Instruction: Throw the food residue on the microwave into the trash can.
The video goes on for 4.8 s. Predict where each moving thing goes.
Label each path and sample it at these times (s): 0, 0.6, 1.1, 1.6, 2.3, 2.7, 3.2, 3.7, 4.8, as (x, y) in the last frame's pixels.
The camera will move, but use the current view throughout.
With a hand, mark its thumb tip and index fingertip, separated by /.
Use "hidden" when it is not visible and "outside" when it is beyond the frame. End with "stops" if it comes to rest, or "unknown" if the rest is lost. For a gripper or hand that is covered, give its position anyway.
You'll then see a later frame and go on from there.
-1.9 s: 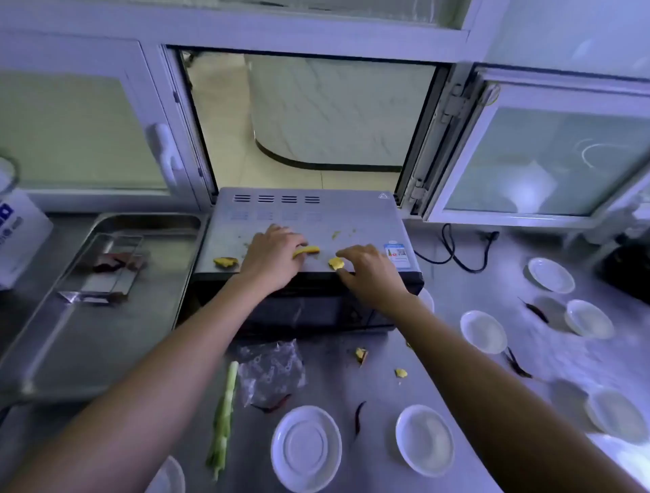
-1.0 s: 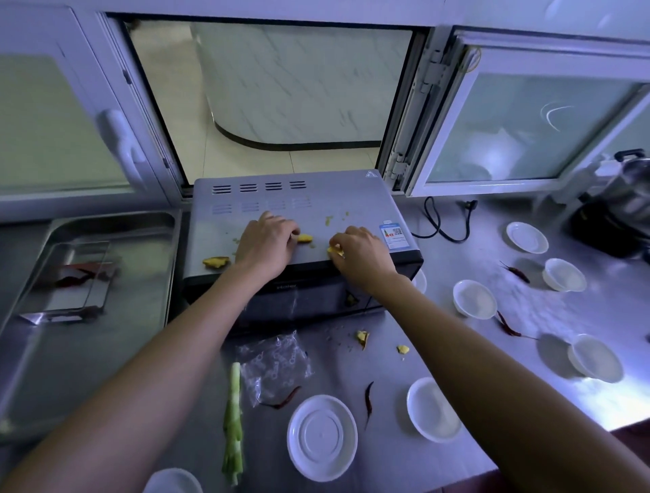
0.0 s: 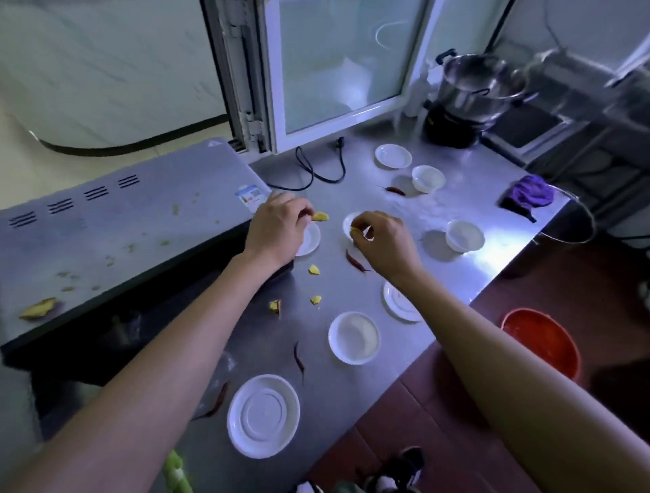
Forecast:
long yellow food scrap: (319, 217) (541, 287) (602, 318) (579, 297) (589, 317) (555, 335) (547, 338) hidden hidden
yellow food chunk: (364, 233) (584, 317) outside (622, 337) (625, 359) (567, 358) (549, 350) hidden hidden
left hand: (305, 216)/(307, 216) (532, 284)/(531, 283) (595, 311)/(595, 312) (572, 294)/(574, 295) (584, 312)/(586, 314) (551, 331)/(552, 333) (543, 334)/(544, 335) (539, 333)/(539, 336) (624, 244)/(615, 239)
right hand: (358, 232)/(357, 233) (585, 322)/(581, 322) (649, 360)/(644, 359) (627, 340)/(622, 341) (630, 361)/(623, 359) (569, 358)/(566, 358) (550, 350)/(548, 351) (549, 353)/(546, 351) (645, 268)/(640, 257)

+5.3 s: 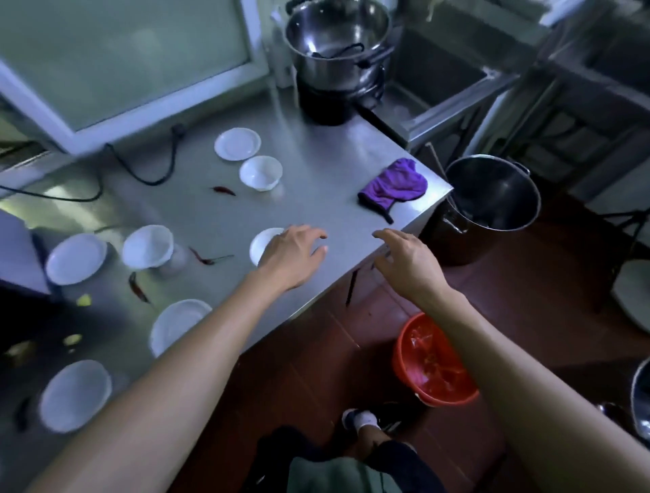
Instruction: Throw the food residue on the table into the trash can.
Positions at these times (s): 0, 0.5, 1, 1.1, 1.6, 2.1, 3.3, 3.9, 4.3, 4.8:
small yellow food scrap: (72, 340) (72, 340) (72, 340) (72, 340) (72, 340) (69, 343) (102, 305) (332, 364) (452, 424) (459, 350)
small yellow food wedge: (83, 300) (83, 300) (83, 300) (83, 300) (83, 300) (87, 308) (163, 303) (385, 389) (487, 478) (496, 409)
left hand: (324, 245)/(324, 235) (125, 305)/(132, 287) (29, 361)/(36, 350) (28, 359)/(37, 348) (44, 351)/(50, 344) (65, 348)/(65, 342) (97, 309)/(99, 305) (328, 371)/(331, 363) (452, 431)/(453, 424) (461, 352)/(462, 350)
right hand: (377, 256)/(376, 233) (192, 292)/(192, 268) (98, 324)/(97, 307) (95, 322)/(93, 306) (87, 310)/(79, 304) (80, 307)/(74, 304) (157, 304)/(159, 299) (385, 397)/(391, 395) (495, 490)/(496, 485) (502, 414)/(502, 413)

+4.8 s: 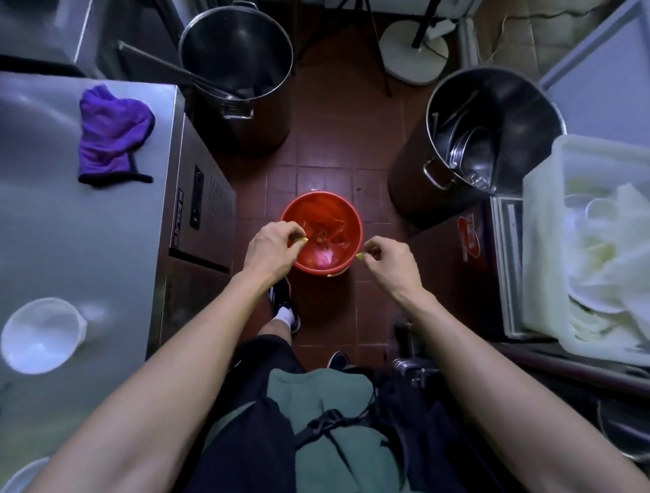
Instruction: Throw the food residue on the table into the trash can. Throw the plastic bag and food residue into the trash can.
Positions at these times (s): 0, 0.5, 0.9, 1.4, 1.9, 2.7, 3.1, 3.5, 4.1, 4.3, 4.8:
small yellow food scrap: (304, 240) (292, 214) (305, 216) (310, 229) (313, 231) hidden hidden hidden hidden hidden hidden
small yellow food wedge: (360, 255) (327, 232) (330, 231) (328, 235) (326, 237) hidden hidden hidden hidden hidden hidden
left hand: (305, 242)/(305, 238) (294, 214)/(293, 212) (305, 216)/(305, 214) (311, 228)/(311, 228) (311, 232)/(312, 230) (313, 224)/(311, 220) (308, 189)/(302, 184) (275, 171)/(263, 163) (116, 447)/(94, 432) outside outside
right hand: (363, 256)/(363, 255) (331, 231)/(331, 230) (336, 229)/(334, 227) (332, 235)/(330, 235) (330, 236)/(328, 235) (338, 231)/(336, 225) (344, 201)/(342, 194) (315, 167)/(308, 150) (174, 386)/(147, 363) outside outside

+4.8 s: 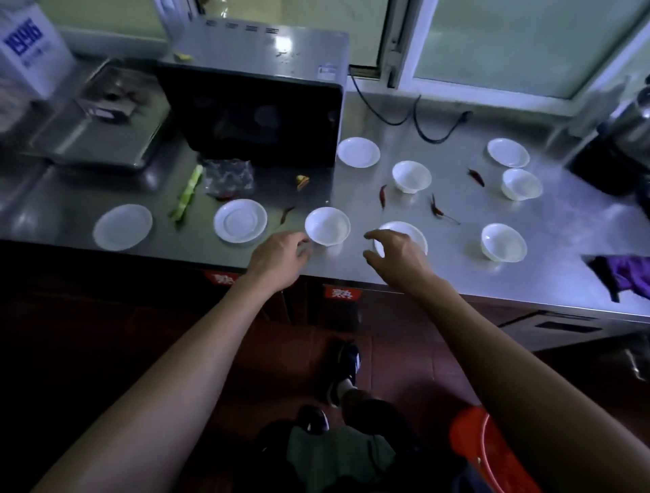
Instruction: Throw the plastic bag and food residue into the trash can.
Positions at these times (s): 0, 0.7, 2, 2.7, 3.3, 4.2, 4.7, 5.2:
yellow scrap with brown peel: (302, 181) (302, 181) (270, 181) (259, 180) (292, 178) (407, 304) (477, 441) (535, 445)
clear plastic bag: (227, 177) (227, 177) (237, 179) (237, 181) (263, 150) (387, 260) (465, 396) (533, 391)
left hand: (309, 249)/(308, 240) (275, 197)/(276, 193) (229, 181)/(230, 163) (217, 168)/(223, 165) (250, 156)/(258, 157) (366, 266)/(374, 268) (442, 384)/(452, 391) (522, 382)/(525, 384)
right hand: (368, 254)/(368, 237) (316, 190)/(313, 182) (267, 175)/(266, 173) (256, 174)/(255, 171) (287, 176)/(288, 171) (401, 308)/(407, 299) (474, 449)/(485, 441) (533, 449)/(540, 444)

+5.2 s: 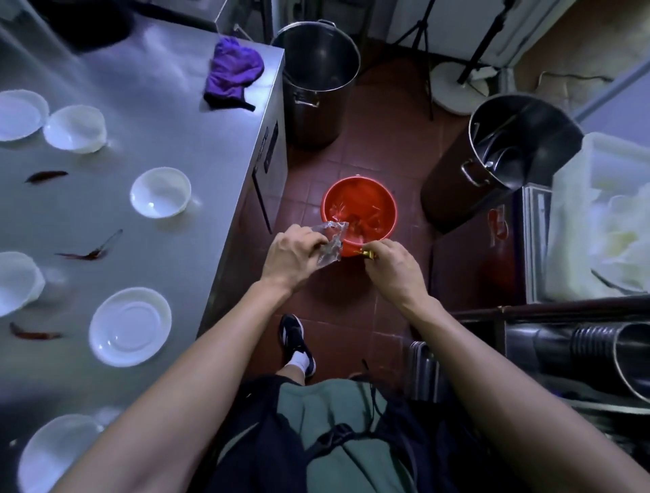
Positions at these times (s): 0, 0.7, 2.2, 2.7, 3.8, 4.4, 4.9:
yellow scrap with brown peel: (367, 253) (376, 203) (372, 211) (364, 215) hidden hidden hidden
clear plastic bag: (327, 242) (339, 175) (363, 187) (358, 198) (362, 198) (362, 198) hidden
left hand: (319, 249)/(321, 245) (329, 186)/(333, 185) (354, 194)/(358, 192) (351, 203)/(355, 200) (356, 210)/(354, 209) (374, 152)/(370, 151) (340, 121)/(332, 118)
right hand: (370, 261)/(366, 251) (379, 208)/(376, 203) (373, 212)/(372, 211) (366, 216)/(364, 215) (372, 217)/(371, 214) (401, 162)/(398, 157) (375, 127)/(367, 112)

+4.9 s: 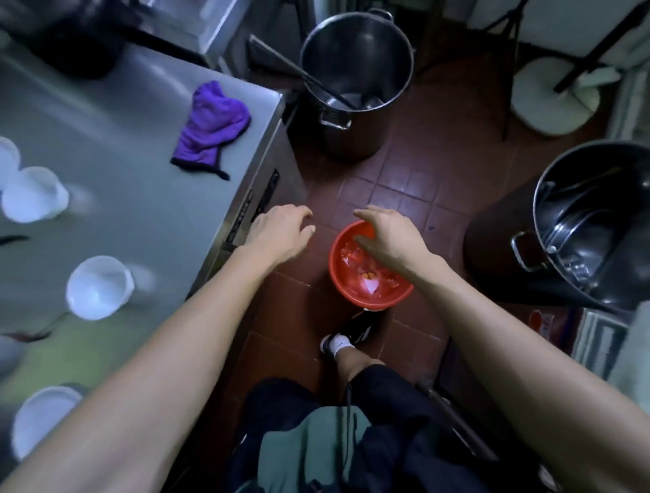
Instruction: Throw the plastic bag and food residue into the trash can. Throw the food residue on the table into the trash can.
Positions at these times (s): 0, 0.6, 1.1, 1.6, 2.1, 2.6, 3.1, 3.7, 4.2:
left hand: (313, 226)/(309, 212) (76, 410)/(75, 379) outside outside outside outside outside outside outside
right hand: (359, 239)/(356, 210) (147, 399)/(127, 357) outside outside outside outside outside outside outside

